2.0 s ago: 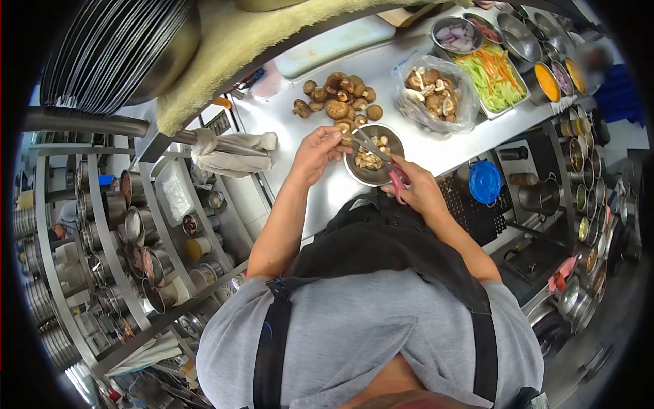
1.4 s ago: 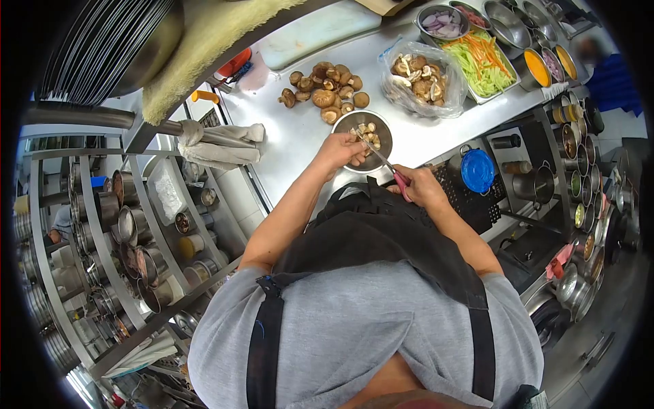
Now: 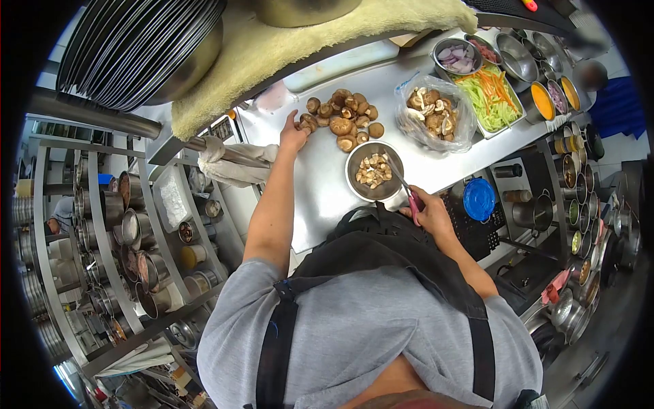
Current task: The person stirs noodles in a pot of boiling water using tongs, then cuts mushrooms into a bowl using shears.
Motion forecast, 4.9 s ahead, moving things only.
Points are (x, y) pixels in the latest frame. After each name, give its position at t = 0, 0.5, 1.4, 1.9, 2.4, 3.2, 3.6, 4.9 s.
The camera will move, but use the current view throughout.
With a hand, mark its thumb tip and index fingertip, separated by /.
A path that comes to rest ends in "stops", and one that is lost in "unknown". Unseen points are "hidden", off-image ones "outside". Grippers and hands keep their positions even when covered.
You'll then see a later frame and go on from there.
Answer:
pink-handled kitchen shears: (406, 188) (421, 191) (451, 172) (416, 189) (408, 200) (413, 200) (415, 198) (487, 135)
brown shiitake mushroom: (307, 123) (344, 111) (424, 128) (399, 161) (384, 178) (374, 175) (401, 152) hidden
left hand: (306, 126)/(300, 114) (343, 114)/(335, 99) (406, 119)/(411, 116) (393, 157)/(395, 160) (379, 167)/(380, 175) (369, 171)/(367, 167) (387, 149)/(383, 142) (425, 83)/(414, 71)
right hand: (403, 209)/(412, 185) (414, 211)/(425, 191) (447, 190)/(459, 170) (417, 207)/(423, 188) (412, 209)/(416, 204) (414, 220)/(418, 202) (407, 220)/(411, 187) (468, 144)/(483, 135)

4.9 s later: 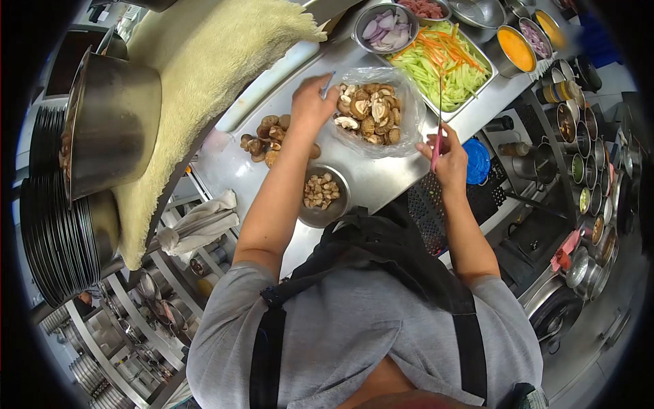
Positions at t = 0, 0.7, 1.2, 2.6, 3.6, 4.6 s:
pink-handled kitchen shears: (439, 125) (440, 151) (390, 209) (348, 219) (350, 226) (384, 175)
brown shiitake mushroom: hidden hidden (237, 140) (302, 209) (299, 199) (354, 119)
left hand: (341, 88)/(328, 74) (245, 116)/(242, 111) (240, 139)/(233, 140) (302, 209)/(298, 205) (298, 204)/(296, 198) (358, 133)/(350, 126)
right hand: (415, 144)/(435, 123) (418, 169)/(435, 148) (384, 235)/(396, 207) (362, 226)/(351, 214) (350, 247)/(356, 223) (373, 199)/(382, 175)

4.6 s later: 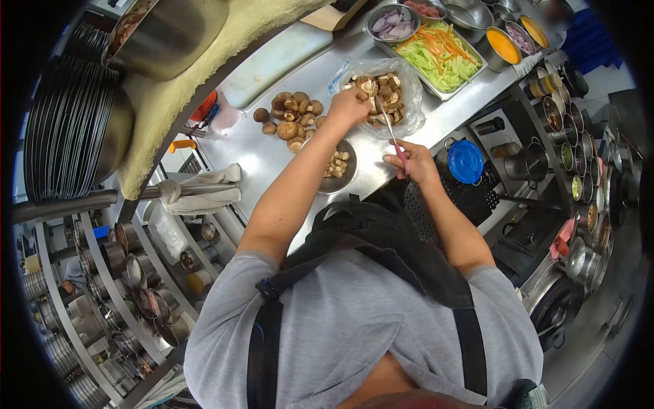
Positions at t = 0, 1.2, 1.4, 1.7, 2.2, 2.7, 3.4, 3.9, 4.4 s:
pink-handled kitchen shears: (393, 139) (348, 167) (353, 168) (359, 179) (369, 185) (369, 183) (385, 180) (399, 181) (373, 171)
brown shiitake mushroom: hidden (303, 145) (315, 150) (328, 165) (316, 162) (338, 145) (346, 134) hidden hidden
left hand: (370, 101)/(362, 97) (298, 145)/(307, 144) (313, 154)/(317, 146) (331, 167)/(330, 161) (318, 165)/(320, 159) (333, 147)/(330, 139) (341, 132)/(341, 127) (277, 84)/(271, 75) (254, 119)/(245, 114)
right hand: (384, 159)/(391, 142) (354, 186)/(355, 157) (360, 186)/(360, 158) (363, 195)/(363, 175) (367, 203)/(370, 180) (363, 206)/(365, 177) (380, 200)/(386, 176) (389, 203)/(400, 178) (371, 196)/(378, 166)

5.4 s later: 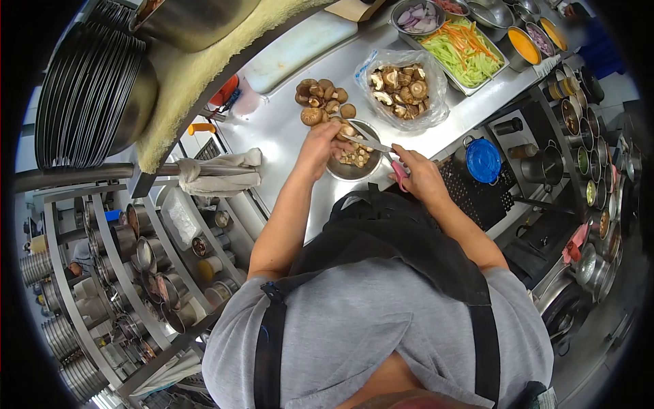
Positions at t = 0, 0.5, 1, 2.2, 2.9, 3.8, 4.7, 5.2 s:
pink-handled kitchen shears: (388, 152) (387, 169) (399, 174) (410, 157) (426, 143) (389, 162) (389, 159) (386, 171)
dark round shiitake mushroom: (342, 129) (355, 156) (343, 141) (394, 114) (418, 89) hidden hidden hidden
large shiitake mushroom: (312, 116) (312, 116) (312, 116) (312, 116) hidden (309, 128) (357, 137) (353, 157)
left hand: (334, 120)/(345, 124) (361, 154)/(363, 152) (345, 140)/(343, 132) (390, 113)/(382, 109) (349, 78)/(345, 68) (295, 118)/(311, 115) (345, 125)/(359, 129) (346, 143)/(357, 148)
right hand: (394, 172)/(397, 144) (392, 185)/(393, 166) (393, 195)/(398, 171) (400, 173)/(405, 151) (415, 162)/(423, 144) (387, 182)/(395, 152) (391, 177)/(395, 152) (390, 185)/(390, 169)

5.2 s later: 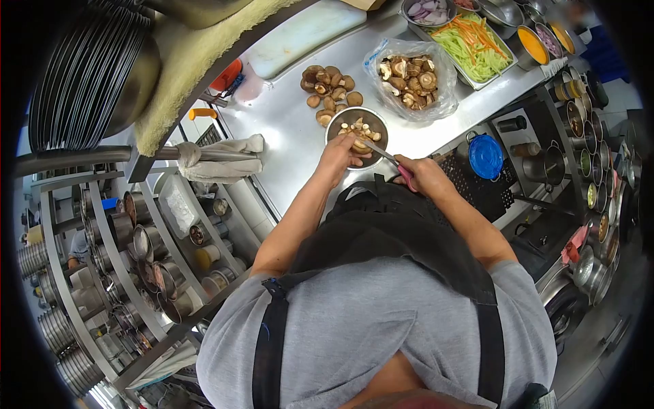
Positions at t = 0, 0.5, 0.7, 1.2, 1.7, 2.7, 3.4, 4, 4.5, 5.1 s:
pink-handled kitchen shears: (392, 161) (393, 162) (405, 158) (396, 159) (405, 140) (413, 153) (391, 149) (387, 163) (387, 161) (404, 162)
large shiitake mushroom: (360, 145) (359, 146) (341, 135) (366, 117) (394, 105) hidden hidden hidden hidden hidden
brown shiitake mushroom: (325, 118) (325, 118) (325, 118) (325, 118) (325, 118) (324, 118) (342, 129) (350, 143) (357, 145) (341, 129)
left hand: (353, 131)/(364, 137) (364, 146)/(364, 141) (349, 141)/(338, 120) (362, 121)/(356, 109) (389, 108)/(382, 99) (321, 117)/(315, 112) (339, 115)/(341, 117) (356, 137)/(349, 133) (361, 139)/(354, 134) (341, 133)/(332, 122)
right hand: (396, 176)/(397, 159) (393, 181)/(395, 159) (399, 182)/(405, 155) (389, 182)/(393, 150) (396, 161)/(401, 137) (406, 173)/(415, 145) (410, 164)/(397, 141) (389, 177)/(389, 161) (388, 177)/(389, 155) (398, 184)/(403, 155)

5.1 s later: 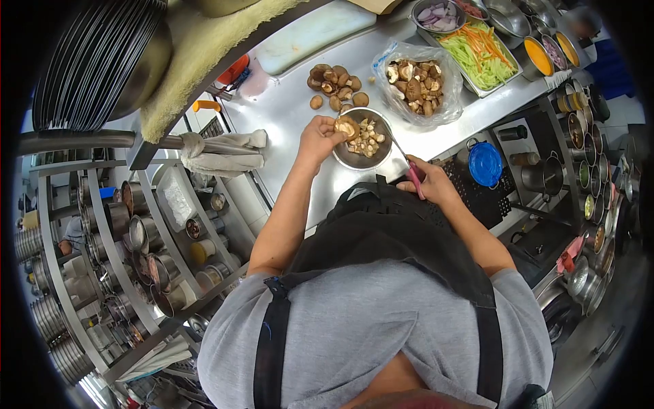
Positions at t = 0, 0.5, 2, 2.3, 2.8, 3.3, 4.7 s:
pink-handled kitchen shears: (408, 165) (403, 162) (479, 73) (470, 77) (475, 134) (403, 149) (409, 172)
brown shiitake mushroom: (346, 128) (386, 117) hidden hidden hidden hidden hidden
small light-brown mushroom: (317, 102) (317, 102) (317, 102) (317, 102) (317, 102) (325, 106) (351, 146)
left hand: (346, 133)/(338, 121) (380, 120)/(373, 109) (363, 59)/(360, 55) (354, 108)/(357, 101) (307, 99)/(303, 94) (323, 103)/(327, 100) (355, 148)/(356, 146)
right hand: (400, 186)/(406, 158) (393, 181)/(397, 149) (459, 82)/(469, 73) (454, 86)/(472, 75) (454, 144)/(471, 125) (405, 169)/(411, 143) (410, 186)/(410, 168)

